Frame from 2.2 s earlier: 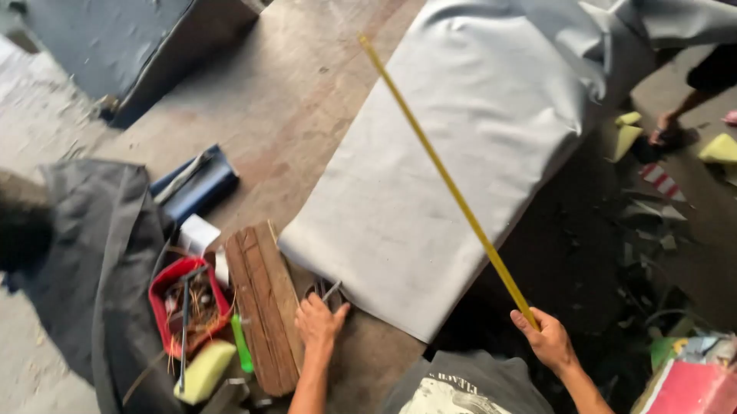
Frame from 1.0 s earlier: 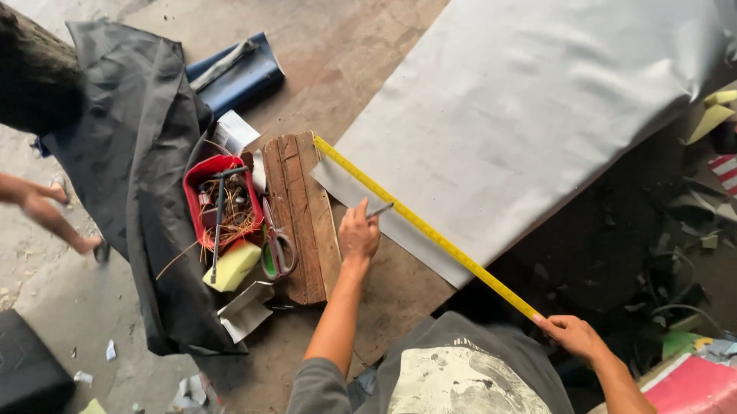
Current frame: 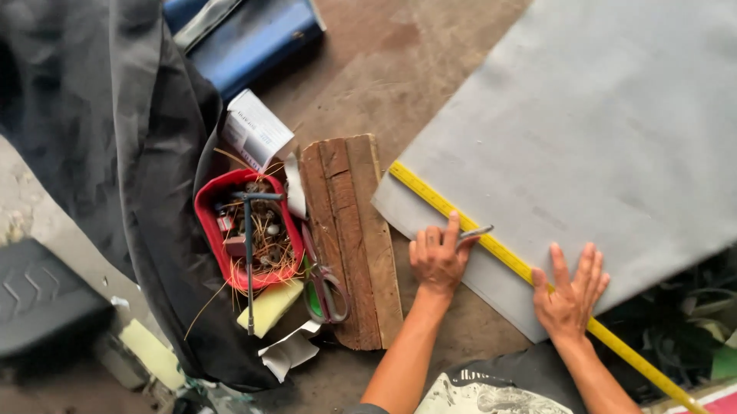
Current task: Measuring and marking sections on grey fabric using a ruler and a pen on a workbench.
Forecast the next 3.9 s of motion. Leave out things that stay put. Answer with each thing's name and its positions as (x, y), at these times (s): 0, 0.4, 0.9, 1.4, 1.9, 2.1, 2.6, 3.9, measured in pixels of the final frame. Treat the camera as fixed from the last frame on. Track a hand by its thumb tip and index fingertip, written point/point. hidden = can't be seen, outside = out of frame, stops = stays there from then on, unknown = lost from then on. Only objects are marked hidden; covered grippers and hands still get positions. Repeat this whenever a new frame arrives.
yellow ruler: (541, 284) (520, 268) (518, 268) (535, 277) (567, 306) (567, 304) (557, 288) (553, 285)
dark pen: (472, 235) (462, 229) (462, 229) (467, 230) (444, 243) (410, 216) (446, 194) (425, 175)
left hand: (478, 237)/(454, 214) (467, 228)/(448, 210) (464, 227)/(447, 209) (471, 230)/(450, 210) (455, 237)/(441, 216) (429, 211)/(439, 215) (464, 204)/(471, 197) (392, 161)/(430, 198)
right hand: (536, 272)/(552, 248) (535, 271)/(551, 244) (535, 272)/(552, 244) (540, 257)/(563, 237) (527, 224)/(553, 207) stops

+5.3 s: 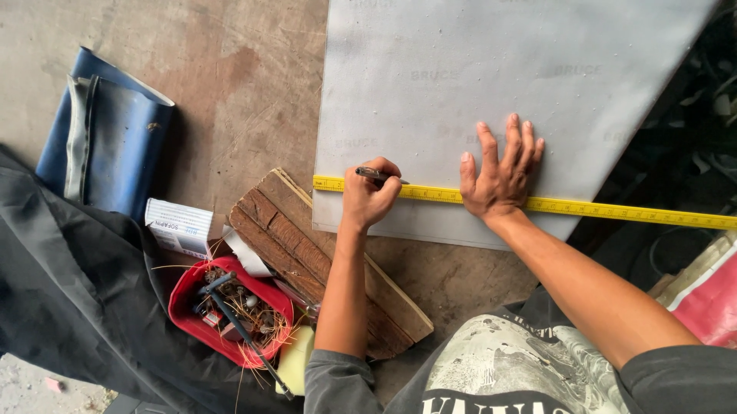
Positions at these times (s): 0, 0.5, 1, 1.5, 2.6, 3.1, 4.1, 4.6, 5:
yellow ruler: (527, 204) (528, 203) (524, 203) (523, 204) (525, 203) (543, 211) outside outside outside
dark pen: (380, 176) (379, 175) (379, 175) (378, 176) (377, 177) (373, 196) outside outside outside
left hand: (396, 180)/(401, 181) (393, 181)/(399, 182) (393, 180)/(398, 181) (393, 180)/(399, 181) (393, 178)/(399, 178) (394, 189)/(379, 179) outside outside outside
right hand: (466, 155)/(480, 125) (467, 156)/(481, 125) (466, 157)/(480, 125) (466, 156)/(480, 125) (466, 156)/(480, 125) (463, 159)/(480, 127) outside (592, 2)/outside (581, 5)/outside

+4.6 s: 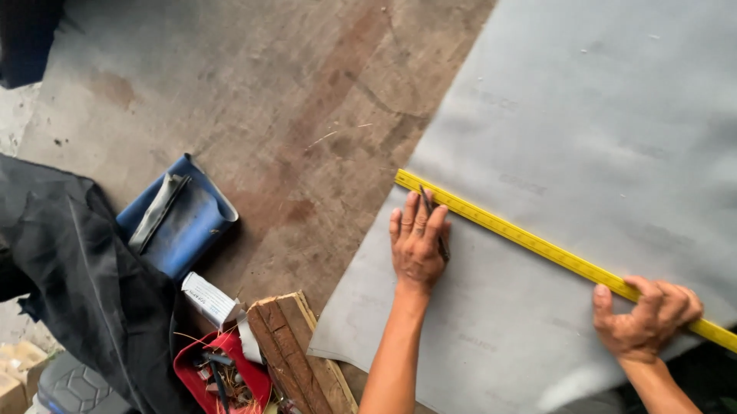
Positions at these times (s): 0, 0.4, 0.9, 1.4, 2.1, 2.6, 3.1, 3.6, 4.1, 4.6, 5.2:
yellow ruler: (587, 270) (570, 263) (566, 260) (600, 282) (610, 284) (606, 280) (605, 279) (632, 299) (694, 216) outside outside
dark pen: (433, 221) (434, 218) (433, 216) (436, 219) (481, 191) (483, 191) (482, 191) (475, 210) (486, 196) (417, 321) (371, 404)
light grey fabric sheet: (570, 190) (570, 190) (570, 190) (570, 190) (570, 190) (570, 190) (570, 190) (570, 190) (570, 190) (568, 152) (574, 180)
left hand: (446, 222)/(444, 206) (441, 215)/(444, 205) (438, 212)/(442, 205) (448, 223)/(449, 208) (497, 183)/(494, 204) (500, 185)/(495, 206) (498, 184)/(496, 203) (502, 210)/(490, 196) (513, 214)/(502, 193) (394, 366)/(392, 379) (378, 395)/(379, 404)
right hand: (602, 290)/(632, 284) (593, 285)/(635, 286) (598, 285)/(633, 281) (555, 193)/(586, 172) (554, 194)/(583, 172) (553, 191)/(583, 171) (554, 190)/(584, 170) (548, 219)/(584, 189) (636, 195)/(646, 177) outside (724, 339)/(714, 348)

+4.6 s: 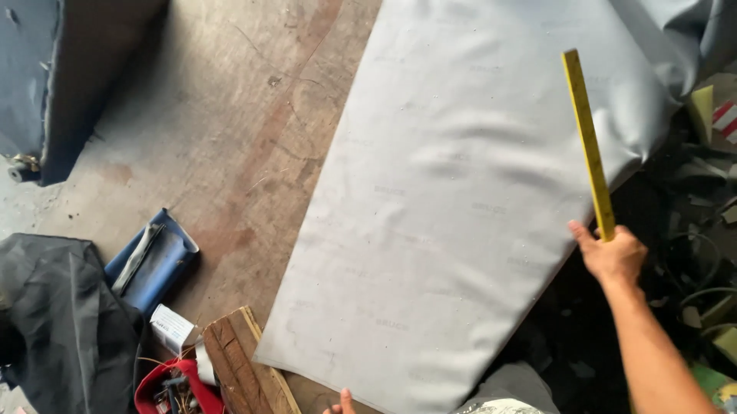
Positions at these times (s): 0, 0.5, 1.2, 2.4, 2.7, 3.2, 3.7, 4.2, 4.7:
yellow ruler: (606, 230) (571, 280) (512, 347) (402, 274) (391, 274) (385, 276) (385, 275) (428, 283) (417, 279)
dark pen: (342, 310) outside hidden (314, 266) (311, 264) (313, 265) (312, 265) (302, 252) (288, 240)
light grey fabric sheet: (461, 184) (463, 204) (417, 270) (419, 247) stops
left hand: (342, 376)/(343, 393) (328, 406)/outside outside (316, 261)/(306, 253) (312, 261)/(305, 251) (315, 261)/(306, 251) (314, 260)/(305, 250) (293, 247)/(311, 248) (298, 237)/(297, 231)
right hand: (574, 224)/(602, 237) (556, 276)/(562, 290) (495, 348)/(521, 332) (413, 282)/(424, 272) (415, 284)/(427, 275) (410, 287)/(427, 279) stops

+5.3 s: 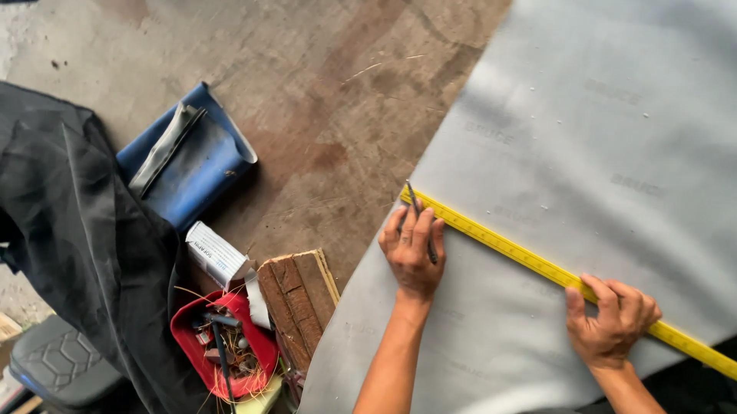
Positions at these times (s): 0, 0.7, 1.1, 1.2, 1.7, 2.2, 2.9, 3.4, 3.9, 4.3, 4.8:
yellow ruler: (582, 289) (549, 276) (594, 291) (590, 290) (590, 286) (588, 287) (590, 287) (591, 287) (600, 290) (666, 294) outside
dark pen: (420, 221) (404, 222) (431, 216) (451, 204) (481, 200) (484, 201) (487, 202) (486, 200) (451, 200) (307, 381) outside
light grey fabric sheet: (553, 213) (553, 213) (553, 213) (553, 213) (553, 213) (553, 213) (553, 213) (553, 213) (553, 213) (553, 213) (599, 184)
left hand: (437, 220)/(431, 211) (414, 220)/(413, 216) (436, 219)/(449, 206) (470, 208)/(476, 201) (502, 201)/(495, 214) (505, 202)/(497, 216) (506, 202)/(500, 216) (506, 199)/(499, 217) (454, 195)/(469, 206) (322, 377)/(317, 374) outside
right hand: (568, 291)/(588, 279) (572, 283)/(588, 278) (564, 284)/(576, 276) (563, 285)/(574, 275) (562, 285)/(573, 273) (562, 284)/(573, 273) (565, 284)/(574, 273) (565, 285)/(574, 274) (563, 286)/(579, 273) (671, 308)/(673, 292) (707, 315)/(708, 319)

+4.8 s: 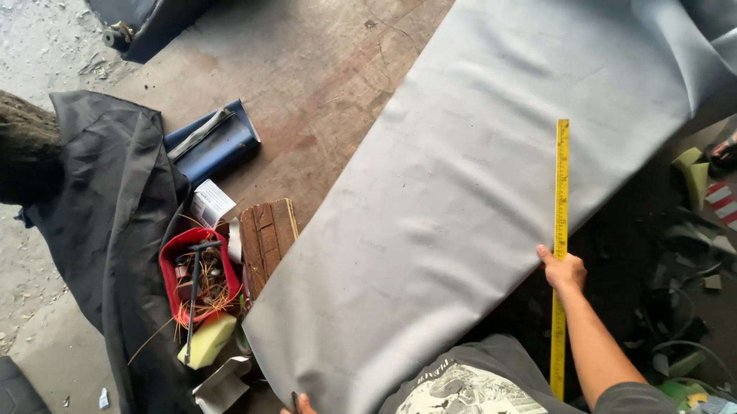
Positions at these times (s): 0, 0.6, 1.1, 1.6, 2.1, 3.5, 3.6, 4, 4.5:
yellow ruler: (560, 253) (558, 254) (558, 276) (525, 250) (504, 249) (501, 234) (501, 233) (492, 216) (486, 197)
dark pen: (295, 401) outside (315, 374) (354, 309) (394, 245) (432, 222) (433, 211) (412, 190) (432, 188)
light grey fabric sheet: (472, 184) (461, 214) (452, 234) (417, 244) (453, 181) (475, 194) (473, 196) (475, 194) (464, 210)
left hand: (292, 369)/(282, 382) outside unknown
right hand: (540, 249)/(549, 262) (538, 249)/(551, 261) (526, 306)/(535, 313) (508, 248)/(529, 242) (431, 225)/(441, 196) (446, 198)/(462, 172) (452, 194)/(466, 172) (443, 202)/(450, 181) (464, 195)/(462, 174)

